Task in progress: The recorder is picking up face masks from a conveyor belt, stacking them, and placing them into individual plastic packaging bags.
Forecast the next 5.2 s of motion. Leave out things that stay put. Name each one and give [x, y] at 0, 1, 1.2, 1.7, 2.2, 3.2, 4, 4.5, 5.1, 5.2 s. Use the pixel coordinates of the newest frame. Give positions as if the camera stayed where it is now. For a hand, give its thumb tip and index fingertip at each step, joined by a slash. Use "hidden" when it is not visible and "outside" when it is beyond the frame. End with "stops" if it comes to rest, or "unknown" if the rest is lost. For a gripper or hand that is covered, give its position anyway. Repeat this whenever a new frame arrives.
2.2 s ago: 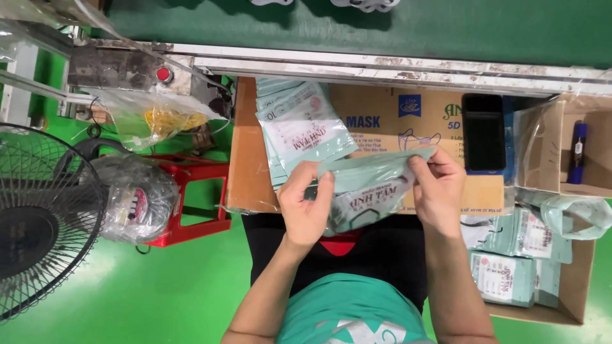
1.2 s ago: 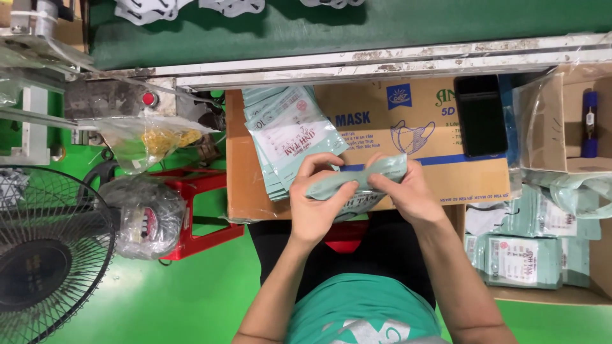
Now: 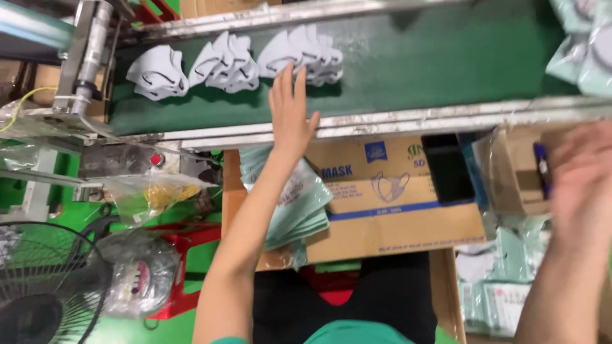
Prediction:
mint-green plastic mask bag: [298, 194] [298, 194] [298, 194] [298, 194] [280, 188] [293, 174] [304, 173] [327, 158] [341, 222] [346, 233]
stack of grey face masks: [304, 55] [388, 203] [385, 204] [377, 204] [373, 194] [325, 208] [317, 189] [322, 161] [335, 230] [341, 243]
left hand: [317, 113]/[304, 70] [388, 228]/[361, 174] [390, 226]/[370, 178] [377, 220]/[365, 174] [305, 212]/[302, 210] [323, 213]/[319, 207] [325, 213]/[320, 202] [358, 236]/[362, 230] [313, 219]/[313, 210] [313, 220]/[312, 214]

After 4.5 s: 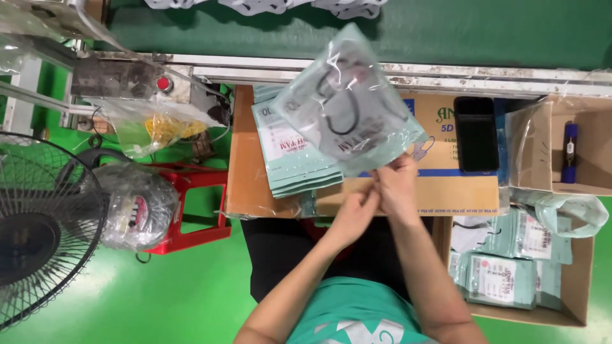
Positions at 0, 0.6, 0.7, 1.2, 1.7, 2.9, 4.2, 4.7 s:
mint-green plastic mask bag: [352, 105] [370, 178] [371, 191] [371, 183] [418, 141] hidden hidden hidden
stack of grey face masks: [349, 107] [367, 186] [368, 200] [368, 192] [407, 151] hidden hidden hidden
stack of grey face masks: [350, 8] [350, 8] [350, 8] [350, 8] [350, 8] [421, 158] [319, 171] [317, 160]
left hand: [373, 195]/[376, 189] [335, 172]/[336, 163] [333, 174]/[333, 167] [338, 172]/[337, 166] [361, 134]/[351, 104] [408, 188]/[396, 128] [300, 164]/[304, 156] [320, 177]/[316, 170]
right hand: [375, 161]/[376, 150] [412, 159]/[423, 144] [409, 154]/[407, 151] [399, 159]/[397, 158] [469, 133]/[463, 113] [404, 182]/[452, 131] [335, 157]/[336, 144] [345, 153]/[350, 145]

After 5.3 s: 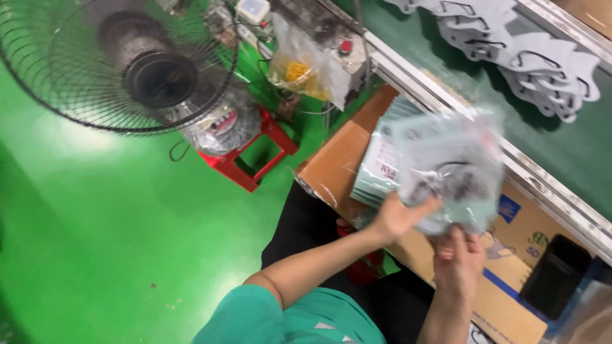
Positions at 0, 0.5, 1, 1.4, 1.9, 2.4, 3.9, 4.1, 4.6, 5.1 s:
mint-green plastic mask bag: [447, 170] [455, 234] [473, 258] [476, 255] [569, 246] hidden hidden hidden hidden hidden
mint-green plastic mask bag: [384, 161] [384, 161] [384, 161] [384, 161] [384, 161] [384, 161] [397, 150] [396, 153] [415, 164] [423, 164]
stack of grey face masks: [451, 186] [456, 220] [463, 264] [459, 262] [469, 252] hidden hidden hidden hidden hidden
stack of grey face masks: [550, 75] [550, 75] [550, 75] [550, 75] [555, 67] [559, 61] [499, 237] [442, 213] [423, 211] [437, 209]
left hand: [437, 207]/[438, 201] [470, 252]/[478, 223] [451, 228]/[448, 219] [453, 233]/[452, 223] [464, 243]/[468, 234] [530, 96]/[588, 67] [413, 199]/[419, 194] [390, 186]/[396, 183] [428, 193]/[431, 188] [427, 204]/[428, 185]
right hand: [454, 230]/[457, 224] [467, 241]/[487, 234] [535, 267]/[530, 264] [508, 246]/[506, 241] [466, 246]/[467, 245] outside [504, 247]/[503, 237] [459, 219]/[462, 211] [428, 210]/[440, 210] [445, 211]/[455, 205]

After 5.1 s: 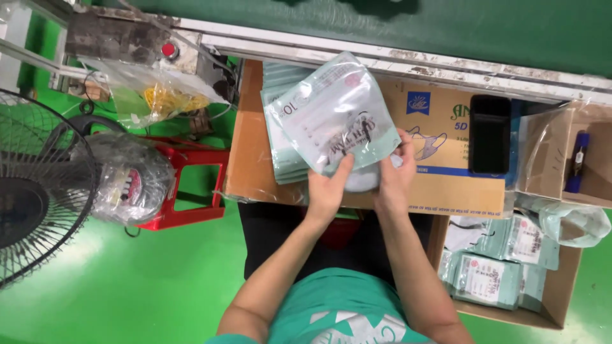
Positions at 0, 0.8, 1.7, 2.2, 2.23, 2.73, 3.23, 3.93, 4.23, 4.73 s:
mint-green plastic mask bag: [335, 115] [371, 174] [376, 177] [371, 179] [369, 179] [376, 173] hidden hidden hidden hidden
stack of grey face masks: [361, 155] hidden [393, 188] [397, 186] [394, 186] [403, 182] hidden hidden hidden hidden
stack of grey face masks: outside outside outside outside outside outside outside [437, 141] [423, 150] [419, 163]
left hand: [349, 156]/[342, 137] [372, 168]/[374, 148] [365, 171]/[364, 170] [357, 167]/[360, 160] [355, 165]/[358, 159] [379, 165]/[379, 163] [376, 8]/outside [412, 173]/[419, 115] [398, 175]/[408, 135] [404, 193]/[397, 131]
right hand: [375, 149]/[382, 137] [389, 179]/[393, 168] [413, 167]/[412, 160] [422, 169]/[422, 167] [420, 170]/[420, 168] [406, 172]/[405, 160] outside [428, 166]/[448, 132] [411, 177]/[460, 126] [398, 192]/[460, 133]

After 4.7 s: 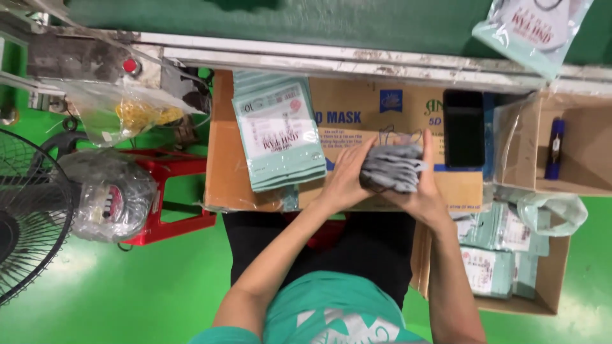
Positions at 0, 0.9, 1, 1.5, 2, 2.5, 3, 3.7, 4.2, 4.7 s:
mint-green plastic mask bag: [277, 129] [277, 129] [277, 129] [279, 134] [302, 127] [304, 126] [341, 125] [382, 172] [375, 193] [392, 160]
stack of grey face masks: [394, 167] [389, 162] [391, 157] [314, 169] [331, 159] [335, 157] [336, 130] [385, 188] [378, 208] [392, 174]
left hand: [386, 195]/[373, 134] [369, 184]/[365, 144] [334, 177]/[333, 158] [295, 161]/[298, 150] [329, 172]/[324, 168] [327, 156]/[315, 139] [371, 218]/[373, 206] [335, 162]/[338, 156] [352, 174]/[351, 170] [373, 115]/[372, 100]
right hand: [379, 195]/[433, 133] [410, 167]/[413, 152] [412, 165]/[415, 155] [332, 156]/[338, 141] [350, 153]/[356, 146] [359, 158]/[360, 141] [371, 161]/[368, 148] [424, 165]/[438, 153] [405, 168]/[405, 167] [407, 172]/[407, 165]

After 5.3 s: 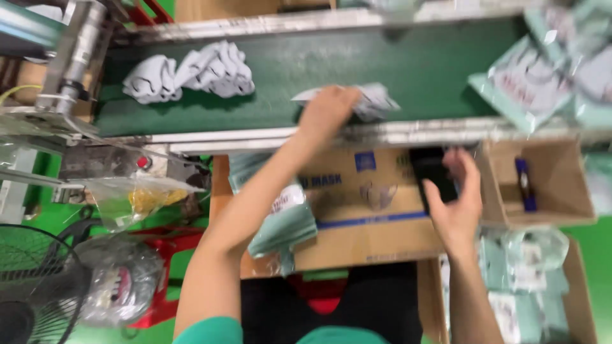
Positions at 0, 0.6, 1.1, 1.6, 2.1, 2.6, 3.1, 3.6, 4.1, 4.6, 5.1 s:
mint-green plastic mask bag: [284, 199] [284, 199] [284, 199] [255, 201] [266, 194] [266, 192] [310, 216] [324, 234] [334, 245] [339, 226] hidden
stack of grey face masks: [356, 100] [356, 223] [343, 215] [280, 233] [285, 231] [286, 226] [292, 228] [309, 259] [323, 263] [322, 246] hidden
stack of grey face masks: hidden hidden hidden hidden hidden hidden [186, 112] [186, 112] [186, 112] [186, 112] [189, 73]
left hand: [341, 110]/[353, 97] [362, 242]/[337, 185] [343, 234]/[321, 194] [272, 226]/[273, 220] [289, 237]/[283, 234] [292, 219]/[279, 205] [334, 267]/[336, 258] [288, 232]/[288, 226] [307, 236]/[306, 231] [306, 194]/[302, 181] [219, 80]/[220, 67]
right hand: [428, 179]/[454, 152] [365, 232]/[387, 181] [370, 212]/[372, 197] [308, 215]/[307, 205] [313, 218]/[317, 208] [326, 220]/[325, 205] [340, 223]/[339, 209] [362, 216]/[365, 207] [357, 218]/[357, 223] [364, 225]/[366, 214] [407, 190]/[400, 189]

